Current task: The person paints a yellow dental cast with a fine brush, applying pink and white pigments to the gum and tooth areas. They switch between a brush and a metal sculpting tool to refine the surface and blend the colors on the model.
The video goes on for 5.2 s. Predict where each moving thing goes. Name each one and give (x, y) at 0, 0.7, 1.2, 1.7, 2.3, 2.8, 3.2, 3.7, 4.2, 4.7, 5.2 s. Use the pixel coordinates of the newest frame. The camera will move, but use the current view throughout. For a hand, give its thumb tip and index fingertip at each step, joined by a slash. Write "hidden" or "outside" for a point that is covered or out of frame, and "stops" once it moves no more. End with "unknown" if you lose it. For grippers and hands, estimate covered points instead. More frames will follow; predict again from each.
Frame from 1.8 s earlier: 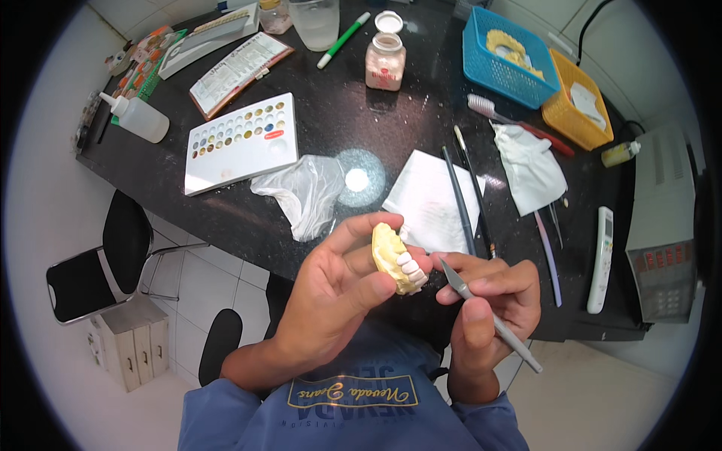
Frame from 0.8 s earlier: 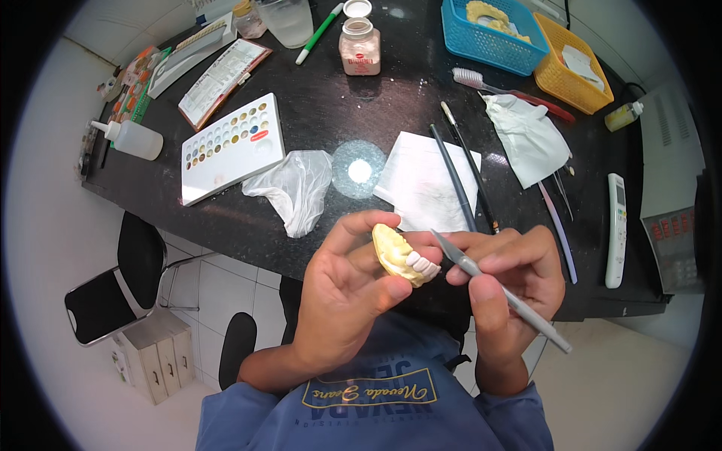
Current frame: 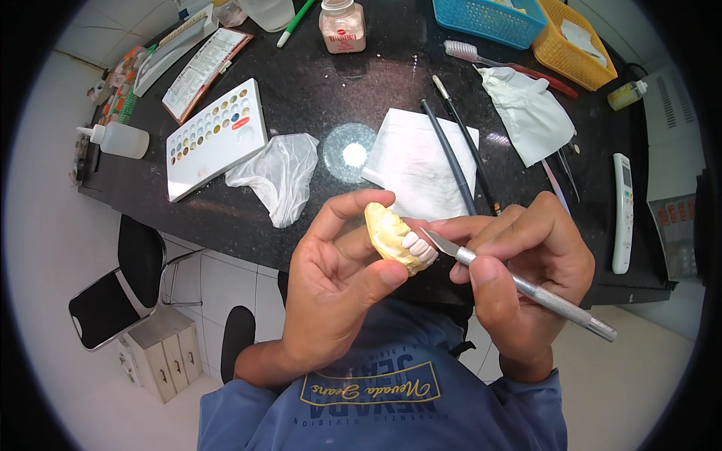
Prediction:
metal sculpting knife: (519, 284) (519, 293) (521, 295) (520, 296) (522, 293) (521, 296) (520, 298) (520, 297) (519, 298) (518, 297) (574, 265)
right hand: (480, 253)/(494, 252) (480, 258)/(495, 259) (480, 263)/(499, 260) (481, 265)/(497, 262) (483, 263)/(500, 260) (483, 265)/(501, 262) (482, 266)/(499, 266) (485, 265)/(503, 263) (482, 268)/(503, 266) (484, 267)/(504, 262) (609, 235)/(588, 135)

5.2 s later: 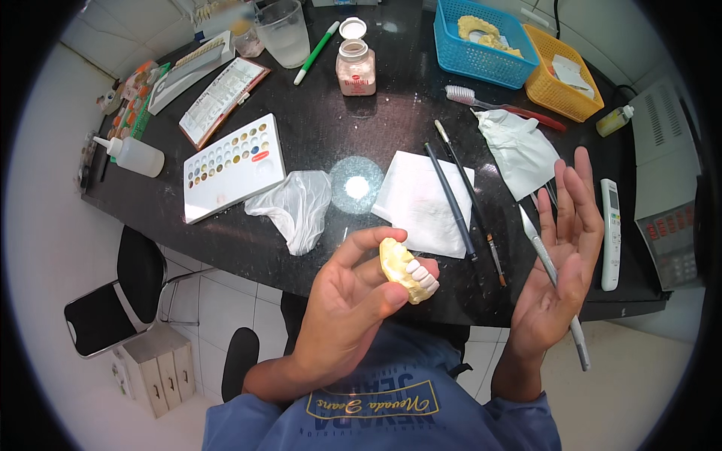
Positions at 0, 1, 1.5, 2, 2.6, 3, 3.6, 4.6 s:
yellow dental cast with white front teeth: (407, 271) (394, 269) (394, 271) (395, 270) (399, 268) (392, 263) (388, 260) (398, 258)
metal sculpting knife: (557, 284) (513, 312) (488, 311) (485, 313) (490, 304) (474, 301) (481, 309) (491, 278)
left hand: (398, 289)/(397, 232) (396, 290)/(378, 231) (394, 297)/(379, 234) (387, 292)/(378, 232) (383, 285)/(393, 229) (391, 287)/(375, 222) (389, 283)/(371, 219) (384, 274)/(391, 213)
right hand: (586, 257)/(571, 173) (494, 302)/(513, 272) (454, 300)/(482, 272) (453, 302)/(480, 279) (455, 302)/(476, 266) (444, 297)/(459, 262) (448, 291)/(462, 277) (461, 278)/(484, 244)

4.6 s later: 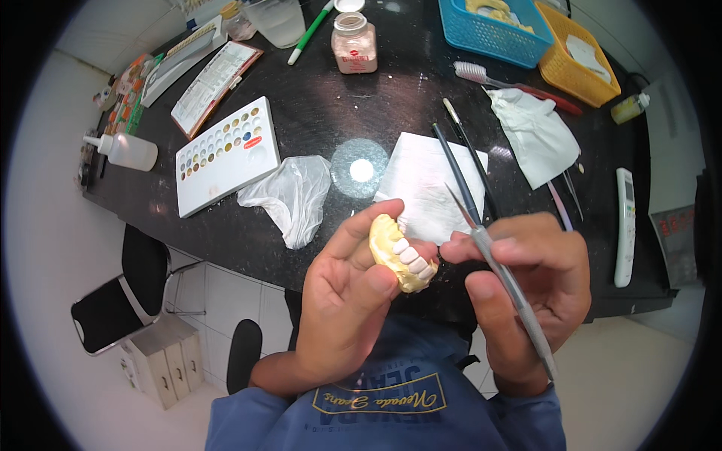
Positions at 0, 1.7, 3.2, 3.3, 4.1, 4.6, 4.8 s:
yellow dental cast with white front teeth: (402, 255) hidden (405, 258) (406, 258) (425, 273) (427, 272) (429, 278)
metal sculpting knife: (507, 282) (471, 318) (535, 311) (530, 310) (514, 310) (563, 264) (521, 306)
right hand: (472, 280)/(500, 243) (439, 297)/(456, 282) (582, 341)/(534, 252) (563, 335)/(527, 251) (498, 328)/(518, 285) (515, 374)/(561, 265) (507, 314)/(524, 295)

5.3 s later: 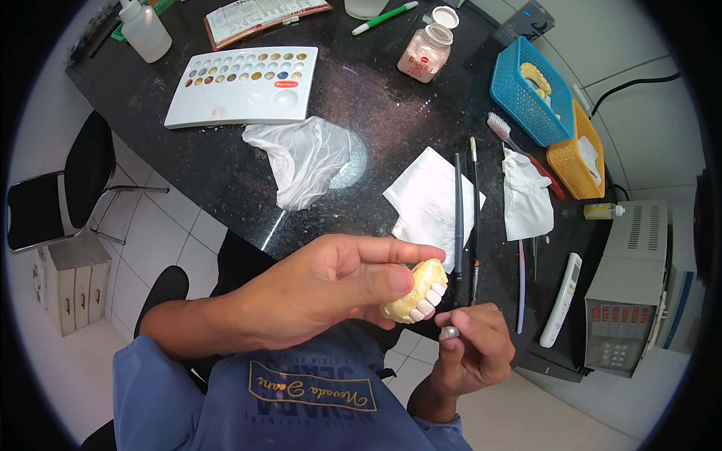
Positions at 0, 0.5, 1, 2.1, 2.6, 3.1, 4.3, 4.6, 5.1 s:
metal sculpting knife: (449, 334) (465, 358) (435, 321) (435, 321) (435, 321) (435, 321) (477, 315) (453, 320) (447, 315)
right hand: (438, 327)/(455, 316) (457, 326)/(476, 325) (434, 313)/(449, 305) (435, 310)/(447, 303) (433, 311)/(447, 303) (435, 310)/(447, 300) (469, 314)/(482, 303) (444, 312)/(458, 305) (441, 313)/(451, 301)

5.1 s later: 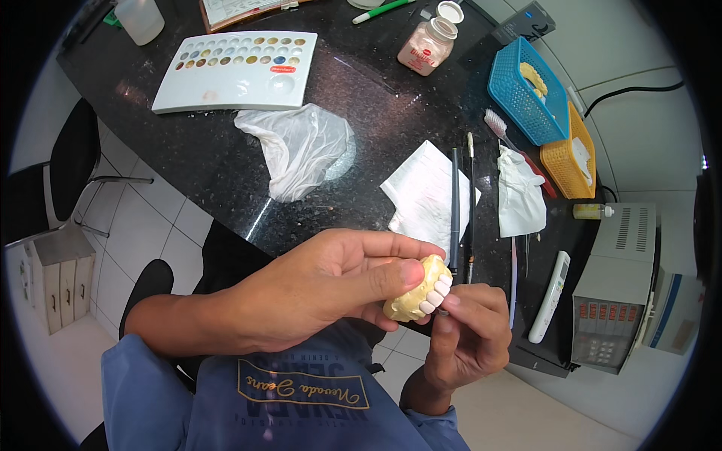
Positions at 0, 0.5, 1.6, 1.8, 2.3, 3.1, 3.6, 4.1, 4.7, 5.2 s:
yellow dental cast with white front teeth: (423, 290) (423, 289) (423, 290) (423, 290) (418, 271) (396, 253) (396, 247) stops
metal sculpting knife: (443, 312) (442, 312) (442, 311) (441, 311) (500, 302) (515, 273) (524, 253) stops
black fine paintbrush with white end: (472, 211) (472, 211) (472, 211) (472, 211) (472, 211) (472, 211) (576, 302) (543, 349) (541, 349) (591, 297)
right hand: (438, 310)/(449, 297) (434, 308)/(446, 296) (434, 309)/(445, 298) (435, 309)/(446, 297) (490, 299)/(506, 287) (478, 252)/(489, 234) (543, 279)/(551, 276) (490, 336)/(523, 321) (490, 335)/(520, 320) (564, 294)/(575, 286)

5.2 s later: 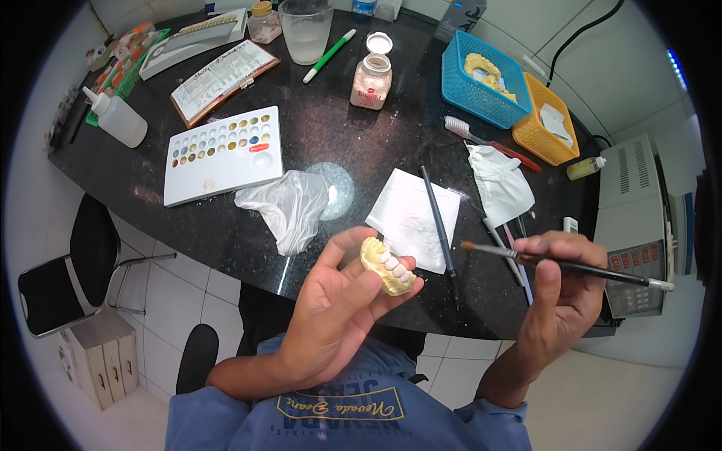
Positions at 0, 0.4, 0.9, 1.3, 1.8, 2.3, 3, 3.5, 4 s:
metal sculpting knife: (501, 245) (501, 245) (501, 245) (501, 245) (501, 245) (501, 245) (501, 245) (542, 224) (518, 306)
black fine paintbrush with white end: (566, 266) (513, 310) (536, 284) (480, 203) (475, 213) stops
left hand: (373, 271)/(373, 231) (372, 268)/(376, 231) (374, 268)/(377, 229) (383, 283)/(367, 234) (387, 291)/(364, 235) (389, 291)/(364, 236) (376, 283)/(351, 237) (369, 280)/(360, 230) (389, 297)/(367, 240)
right hand: (544, 269)/(558, 258) (490, 316)/(514, 299) (532, 287)/(548, 265) (479, 254)/(491, 208) (452, 271)/(460, 236) (470, 266)/(480, 244) (515, 250)/(516, 239) (535, 252)/(533, 233) (495, 349)/(513, 303)

